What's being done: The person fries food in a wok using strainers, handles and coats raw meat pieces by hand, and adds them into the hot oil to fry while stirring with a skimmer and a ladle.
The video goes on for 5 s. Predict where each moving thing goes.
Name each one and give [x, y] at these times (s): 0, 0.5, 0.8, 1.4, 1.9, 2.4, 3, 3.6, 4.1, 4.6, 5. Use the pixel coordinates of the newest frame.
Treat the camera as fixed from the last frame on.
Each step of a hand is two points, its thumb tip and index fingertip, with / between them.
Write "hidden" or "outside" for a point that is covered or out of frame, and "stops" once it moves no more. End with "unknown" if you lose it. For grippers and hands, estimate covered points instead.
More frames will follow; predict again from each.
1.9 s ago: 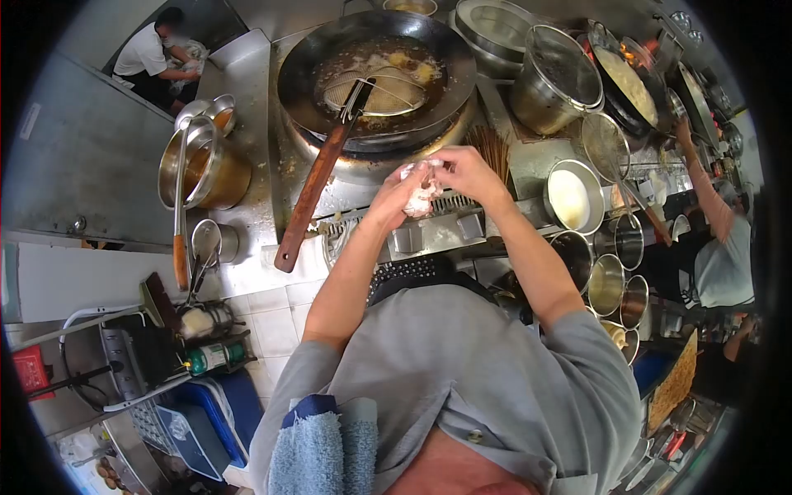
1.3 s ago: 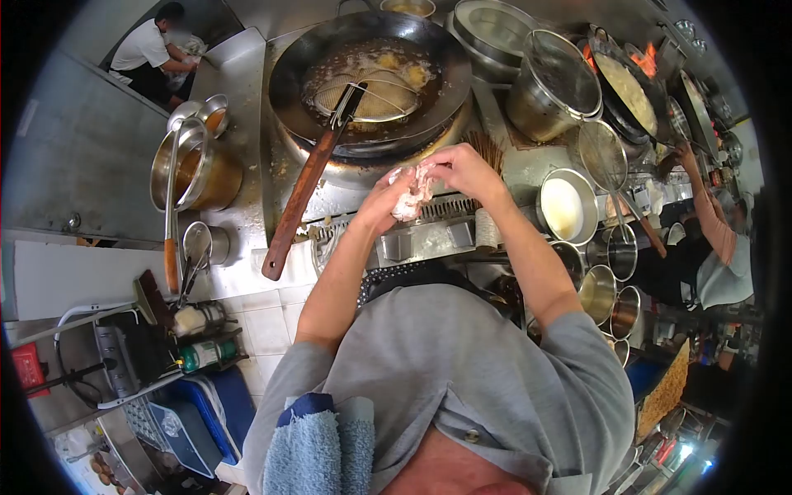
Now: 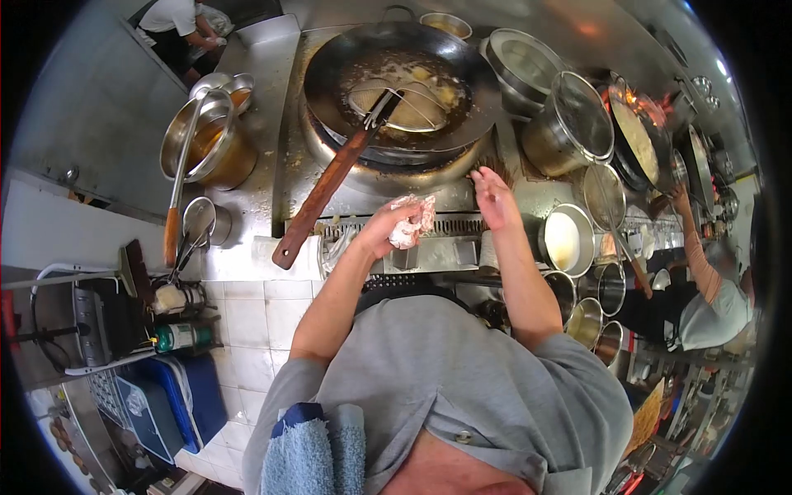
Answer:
flour-coated raw meat pieces: [412, 222] [417, 224] [423, 213] [435, 208] [414, 209] [423, 210] [432, 213] [412, 204] [440, 204] [435, 206] [426, 203]
left hand: [417, 207]/[425, 204] [424, 207]/[429, 203] [426, 208]/[432, 192] [440, 189]/[443, 190] [421, 188]/[429, 187] [428, 201]/[435, 188] [437, 203]/[440, 194] [417, 200]/[415, 184] [454, 193]/[451, 183] [450, 194]/[452, 189] [435, 186]/[439, 183]
right hand: [489, 172]/[481, 168] [465, 87]/[464, 78] [474, 170]/[469, 150] [456, 185]/[446, 182] [528, 149]/[520, 164] [492, 130]/[486, 115] [517, 163]/[511, 160] [461, 132]/[449, 110] [461, 193]/[461, 179] [457, 191]/[453, 177] [509, 170]/[498, 169]

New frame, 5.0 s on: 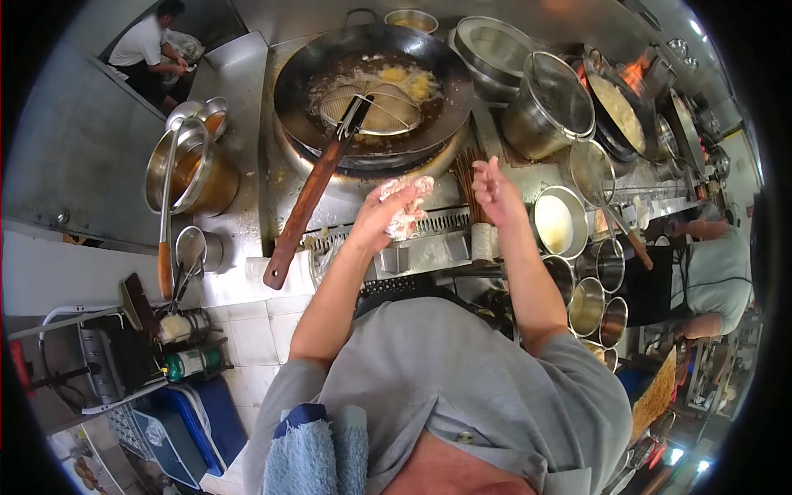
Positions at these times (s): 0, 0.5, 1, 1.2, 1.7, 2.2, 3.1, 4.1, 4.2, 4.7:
flour-coated raw meat pieces: [406, 207] [382, 231] [403, 217] [422, 217] [394, 229] [410, 233] [416, 210] [403, 210] [403, 212] [415, 217]
left hand: [412, 188]/[418, 184] [393, 219]/[391, 211] [417, 207]/[419, 198] [438, 211]/[440, 199] [382, 205]/[400, 202] [414, 195]/[429, 196] [424, 187]/[424, 188] [416, 189]/[414, 190] [413, 192]/[412, 192] [417, 198]/[416, 195]
right hand: [489, 161]/[478, 161] [357, 47]/[371, 57] [434, 173]/[425, 153] [449, 191]/[444, 184] [374, 67]/[370, 61] [425, 214]/[411, 199] [477, 166]/[469, 166] [502, 163]/[497, 167] [501, 133]/[492, 141] [446, 91]/[435, 84]

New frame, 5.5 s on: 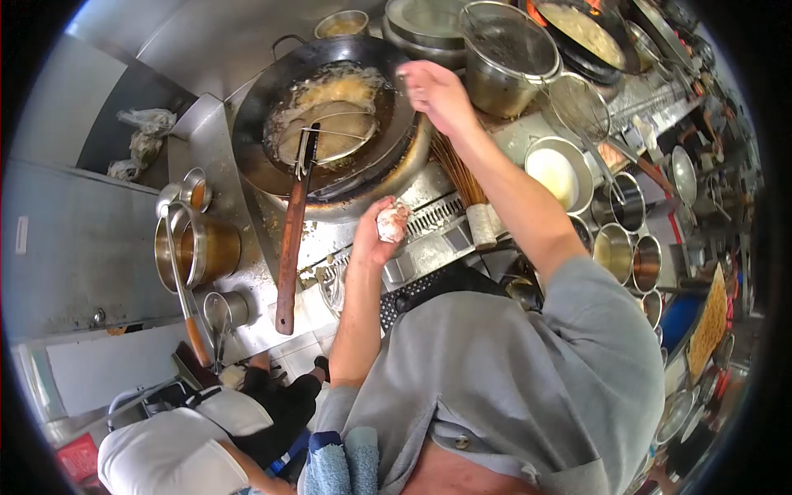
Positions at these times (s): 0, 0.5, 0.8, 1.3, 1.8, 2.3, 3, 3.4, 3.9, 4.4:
flour-coated raw meat pieces: [392, 223] [390, 200] [398, 194] [394, 212] [397, 210] [412, 201] [401, 204] [393, 207] [392, 217] [381, 239]
left hand: [386, 199]/[392, 199] [378, 199]/[378, 181] [400, 190]/[387, 177] [390, 198]/[384, 190] [389, 209]/[384, 194] [412, 197]/[399, 186] [392, 198]/[381, 190] [398, 203]/[381, 204] [391, 209]/[377, 207] [388, 233]/[370, 227]
right hand: [411, 80]/[402, 78] [408, 193]/[397, 169] [415, 185]/[406, 178] [434, 168]/[426, 165] [375, 69]/[360, 58] [432, 189]/[425, 179] [419, 194]/[410, 185] [411, 207]/[412, 196] [435, 158]/[429, 166] [307, 69]/[323, 77]

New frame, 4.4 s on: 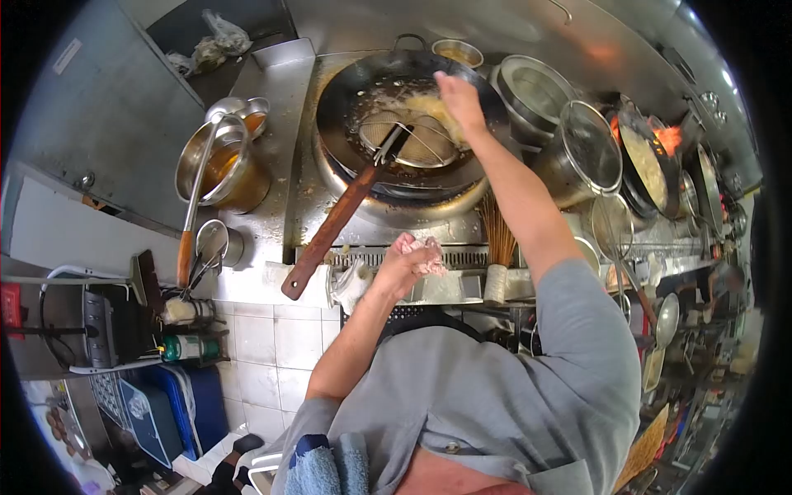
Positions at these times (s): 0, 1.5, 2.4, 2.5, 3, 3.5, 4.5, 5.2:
flour-coated raw meat pieces: [423, 255] [421, 225] [437, 236] [427, 240] [419, 248] [446, 236] [419, 246] [430, 237]
left hand: [432, 253]/[418, 240] [425, 222]/[416, 209] [448, 237]/[441, 234] [440, 243]/[432, 240] [431, 252]/[427, 239] [456, 243]/[455, 226] [422, 241]/[420, 231] [428, 238]/[432, 222]
right hand: [436, 77]/[442, 92] [481, 226]/[475, 224] [456, 232]/[453, 232] [482, 222]/[475, 221] [393, 96]/[386, 84] [472, 234]/[468, 220] [457, 122]/[449, 108] [530, 198]/[514, 194]

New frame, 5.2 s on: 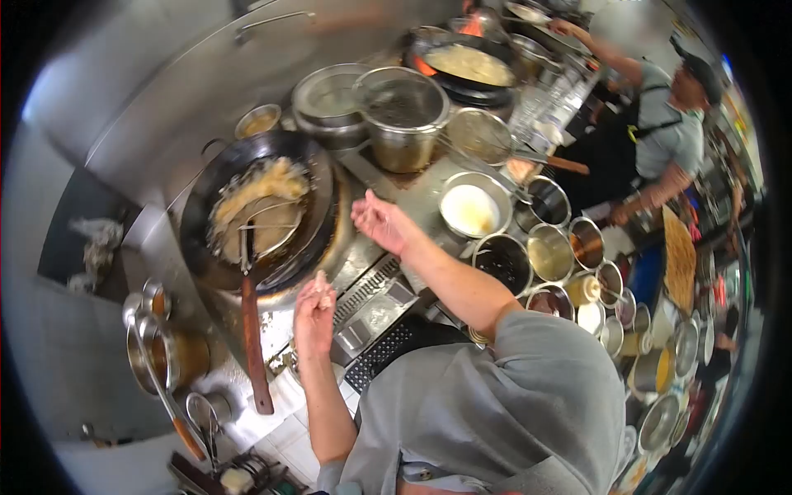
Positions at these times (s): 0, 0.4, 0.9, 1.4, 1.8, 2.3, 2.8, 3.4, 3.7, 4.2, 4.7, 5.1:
flour-coated raw meat pieces: [321, 293] [309, 317] [308, 308] [321, 278] [314, 271] [320, 294] [321, 299] [316, 317] [310, 307] [331, 281] [325, 285] [320, 284]
left hand: [319, 296]/[314, 281] [313, 315]/[307, 309] [310, 309]/[303, 297] [322, 284]/[320, 276] [305, 282]/[314, 279] [321, 294]/[327, 293] [323, 296]/[316, 269] [317, 318]/[312, 302] [319, 302]/[314, 300] [343, 285]/[332, 269] [333, 292]/[325, 284] [322, 287]/[328, 288]
right hand: [370, 194]/[356, 203] [238, 146]/[240, 164] [263, 221]/[257, 223] [333, 273]/[327, 266] [332, 255]/[328, 256] [235, 201]/[232, 194] [315, 248]/[304, 246] [236, 182]/[232, 183] [242, 166]/[228, 157] [340, 250]/[336, 252] [333, 272]/[324, 271] [329, 282]/[323, 282]

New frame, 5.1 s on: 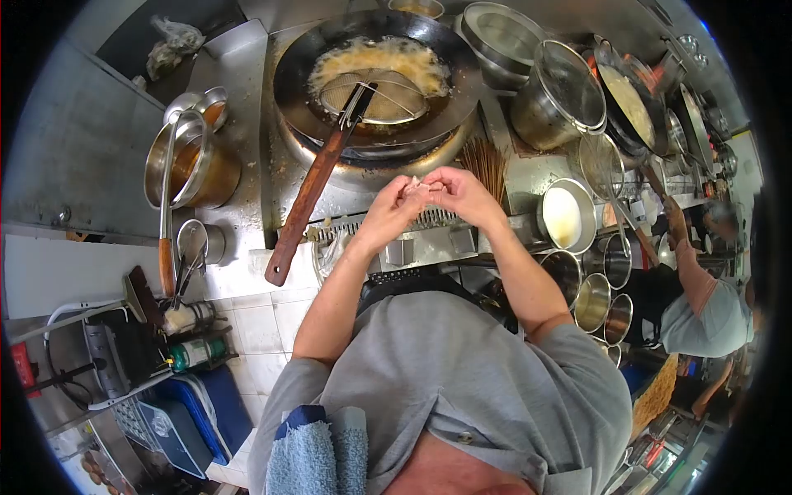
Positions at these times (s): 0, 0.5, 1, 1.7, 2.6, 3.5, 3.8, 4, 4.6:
flour-coated raw meat pieces: [418, 187] [425, 194] [421, 199] [409, 191] [435, 196] [406, 203] [403, 212] hidden hidden
left hand: [421, 191]/[424, 196] [419, 194]/[418, 189] [420, 201]/[416, 201] [418, 191]/[414, 196] [441, 204]/[444, 180] [407, 209]/[409, 194] [401, 212]/[410, 202] [401, 216]/[404, 202] [435, 191]/[438, 185]
right hand: [429, 191]/[421, 187] [444, 192]/[436, 184] [430, 203]/[433, 213] [500, 139]/[491, 145] [447, 192]/[442, 170] [497, 101]/[486, 99] [395, 55]/[390, 51] [414, 30]/[406, 18] [443, 203]/[437, 187]

